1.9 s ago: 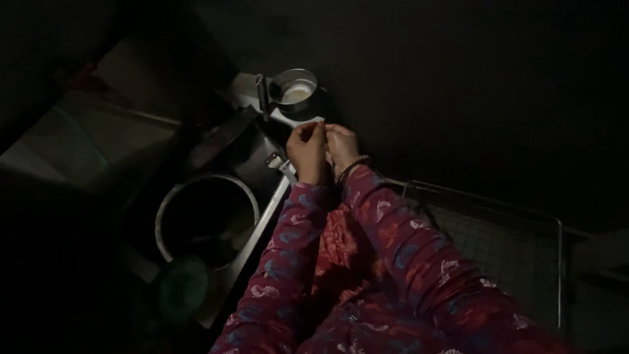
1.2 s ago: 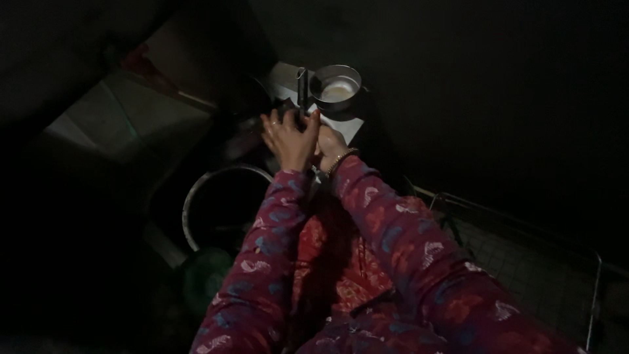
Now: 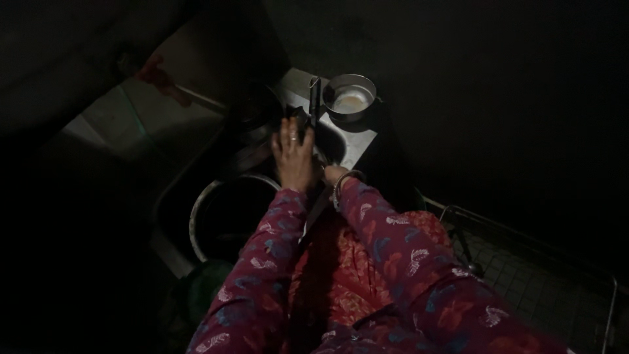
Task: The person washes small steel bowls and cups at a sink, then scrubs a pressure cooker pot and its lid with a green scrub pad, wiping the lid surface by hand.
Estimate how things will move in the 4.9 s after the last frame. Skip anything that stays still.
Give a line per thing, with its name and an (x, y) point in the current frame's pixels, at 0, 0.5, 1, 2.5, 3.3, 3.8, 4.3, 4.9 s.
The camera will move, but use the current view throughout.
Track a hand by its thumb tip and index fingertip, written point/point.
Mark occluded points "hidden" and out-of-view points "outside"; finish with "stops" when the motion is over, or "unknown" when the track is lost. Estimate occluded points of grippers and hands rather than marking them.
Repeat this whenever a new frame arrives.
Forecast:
steel pressure cooker pot: (313, 162) (297, 158) (293, 152) (296, 146) (309, 145) (315, 145) (309, 151) (316, 155)
dark shallow metal pan: (260, 146) (263, 136) (235, 132) (222, 159) stops
left hand: (306, 157)/(308, 131) (270, 141)/(270, 120) (239, 152)/(222, 128) (302, 126)/(278, 115) (294, 150)/(272, 148) (288, 134)/(276, 137) (346, 144)/(339, 154) (358, 159)/(341, 170)
right hand: (316, 154)/(311, 160) (322, 177)/(317, 181) (320, 174)/(316, 180) (323, 158)/(322, 166) (350, 179)/(347, 178) (365, 181)/(362, 179) (363, 189)/(365, 181) (364, 174)/(364, 144)

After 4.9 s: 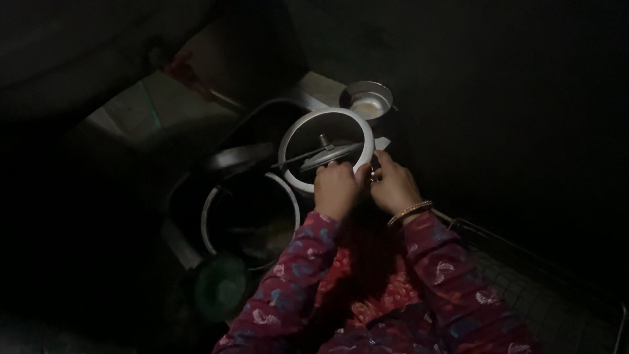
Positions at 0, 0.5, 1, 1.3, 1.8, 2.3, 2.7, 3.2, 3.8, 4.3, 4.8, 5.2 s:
pressure cooker lid with handle: (331, 155) (335, 155) (332, 142) (335, 142) (314, 146) stops
left hand: (369, 164)/(350, 174) (335, 163)/(325, 153) (318, 138)/(302, 135) (315, 127)/(302, 126) (338, 164)/(331, 164) (319, 201)/(307, 179) (255, 249)/(226, 248) (260, 243)/(220, 250) (248, 265)/(235, 265) (241, 257)/(233, 250) (322, 163)/(321, 163) (340, 154)/(344, 167)
right hand: (373, 179)/(375, 149) (374, 178)/(366, 151) (365, 176)/(363, 158) (365, 176)/(362, 157) (359, 173)/(356, 154) (321, 188)/(317, 178) (312, 191)/(305, 177) (290, 217)/(293, 171) (288, 221)/(286, 176) (293, 220)/(287, 179) (308, 203)/(308, 195) (313, 205)/(307, 205)

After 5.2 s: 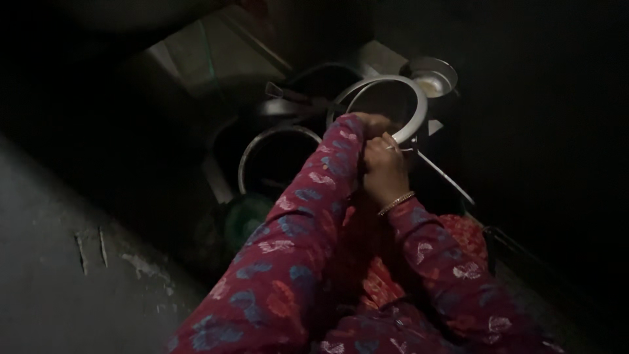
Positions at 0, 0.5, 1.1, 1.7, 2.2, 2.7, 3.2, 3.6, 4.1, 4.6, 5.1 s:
green scrub pad: hidden hidden hidden (386, 100) (382, 97) (333, 108) (251, 173) hidden hidden hidden hidden
round green dish soap tub: (248, 220) (248, 220) (248, 220) (248, 220) (248, 220) (248, 220) (248, 220) (229, 215) (240, 206) (258, 196) (264, 193)
left hand: (400, 123)/(399, 138) (406, 119)/(400, 133) (407, 122)/(395, 138) (383, 70)/(397, 89) (354, 79)/(370, 84) (303, 101)/(327, 115) (249, 166)/(245, 161) (237, 200)/(234, 195) (238, 211)/(236, 215) (260, 200)/(256, 203) (274, 192)/(271, 196)
right hand: (368, 163)/(363, 161) (366, 163)/(364, 163) (364, 160)/(362, 152) (370, 140)/(373, 127) (376, 126)/(385, 111) (346, 111)/(351, 107) (259, 168)/(257, 162) (245, 213)/(244, 205) (253, 227)/(254, 223) (266, 236)/(271, 232) (273, 224)/(277, 217)

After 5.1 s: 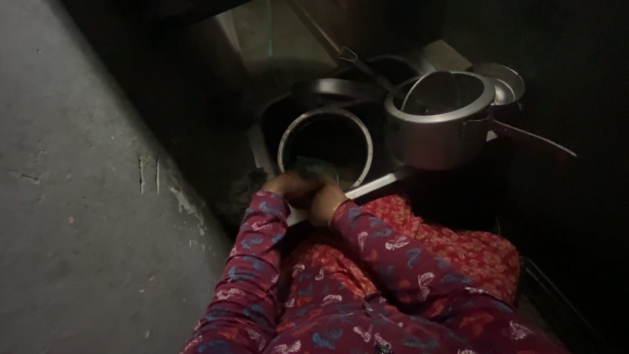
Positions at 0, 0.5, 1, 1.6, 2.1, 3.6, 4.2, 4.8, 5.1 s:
green scrub pad: hidden hidden (428, 83) (589, 27) (568, 56) (534, 74) (531, 74) (536, 73) (528, 70)
round green dish soap tub: (313, 177) (319, 175) (435, 80) (599, 31) (570, 62) (533, 83) (526, 84) (538, 82) (535, 80)
left hand: (321, 178)/(315, 182) (332, 177)/(321, 181) (447, 88)/(427, 81) (623, 43)/(592, 43) (599, 66)/(564, 78) (560, 94)/(531, 97) (563, 95)/(528, 93) (574, 95)/(537, 84) (583, 89)/(539, 68)
right hand: (314, 209)/(318, 204) (310, 209)/(317, 202) (396, 126)/(399, 113) (550, 69)/(568, 50) (536, 92)/(551, 76) (507, 108)/(516, 103) (505, 113)/(512, 106) (517, 102)/(527, 96) (532, 86)/(539, 77)

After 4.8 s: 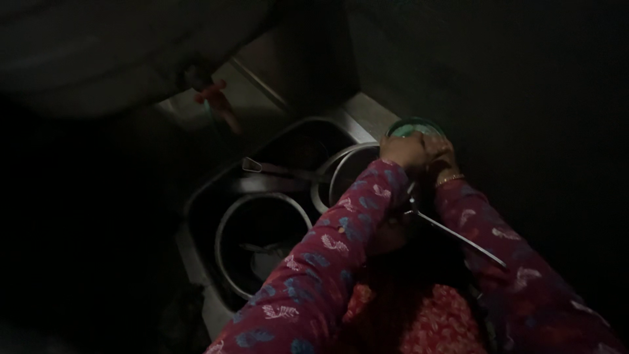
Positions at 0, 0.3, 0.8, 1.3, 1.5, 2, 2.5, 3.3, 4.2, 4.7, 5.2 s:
green scrub pad: (413, 132) (406, 131) (411, 135) (411, 136) (411, 137) (412, 135) (410, 134) (417, 138) (425, 131) (394, 141) (381, 156)
round green dish soap tub: (416, 139) (410, 138) (415, 140) (416, 141) (417, 141) (413, 139) (414, 138) (417, 144) (425, 150) stops
left hand: (443, 148)/(418, 139) (446, 143)/(414, 127) (449, 145)/(412, 128) (450, 148)/(415, 133) (448, 149)/(414, 134) (446, 143)/(411, 130) (445, 143)/(412, 123) (441, 138)/(410, 119) (412, 132)/(409, 125) (390, 148)/(389, 144) (342, 159)/(342, 158)
right hand: (411, 151)/(417, 145) (415, 140)/(419, 131) (400, 156)/(404, 141) (401, 154)/(405, 140) (402, 152)/(407, 138) (403, 155)/(407, 144) (406, 146)/(412, 136) (409, 153)/(413, 150) (441, 111)/(429, 115) (403, 142)/(404, 135) (385, 154)/(388, 147)

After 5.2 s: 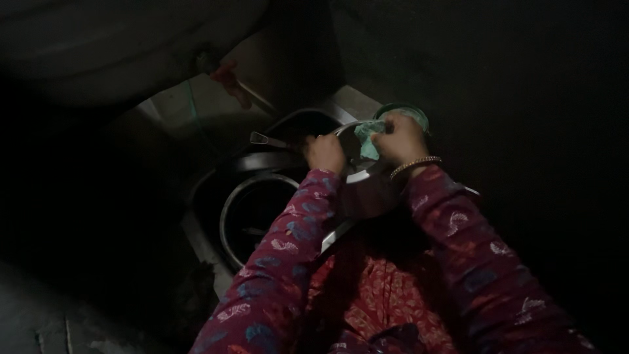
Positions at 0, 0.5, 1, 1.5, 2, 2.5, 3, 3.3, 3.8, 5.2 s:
green scrub pad: (370, 138) (365, 144) (356, 140) (353, 156) (374, 141) hidden hidden hidden hidden hidden
left hand: (333, 145)/(333, 145) (329, 132)/(329, 137) (335, 127)/(332, 130) (332, 127)/(328, 128) (368, 144)/(358, 138) (371, 141)/(361, 124) (380, 148)/(365, 129) (391, 144)/(394, 126) (358, 160)/(350, 147) (376, 187)/(344, 137)
right hand: (373, 136)/(377, 129) (366, 141)/(373, 130) (358, 152)/(363, 140) (356, 166)/(358, 153) (375, 146)/(375, 124) (359, 146)/(375, 120) (352, 141)/(368, 124) (359, 136)/(368, 124) (356, 145)/(362, 129) (376, 131)/(371, 135)

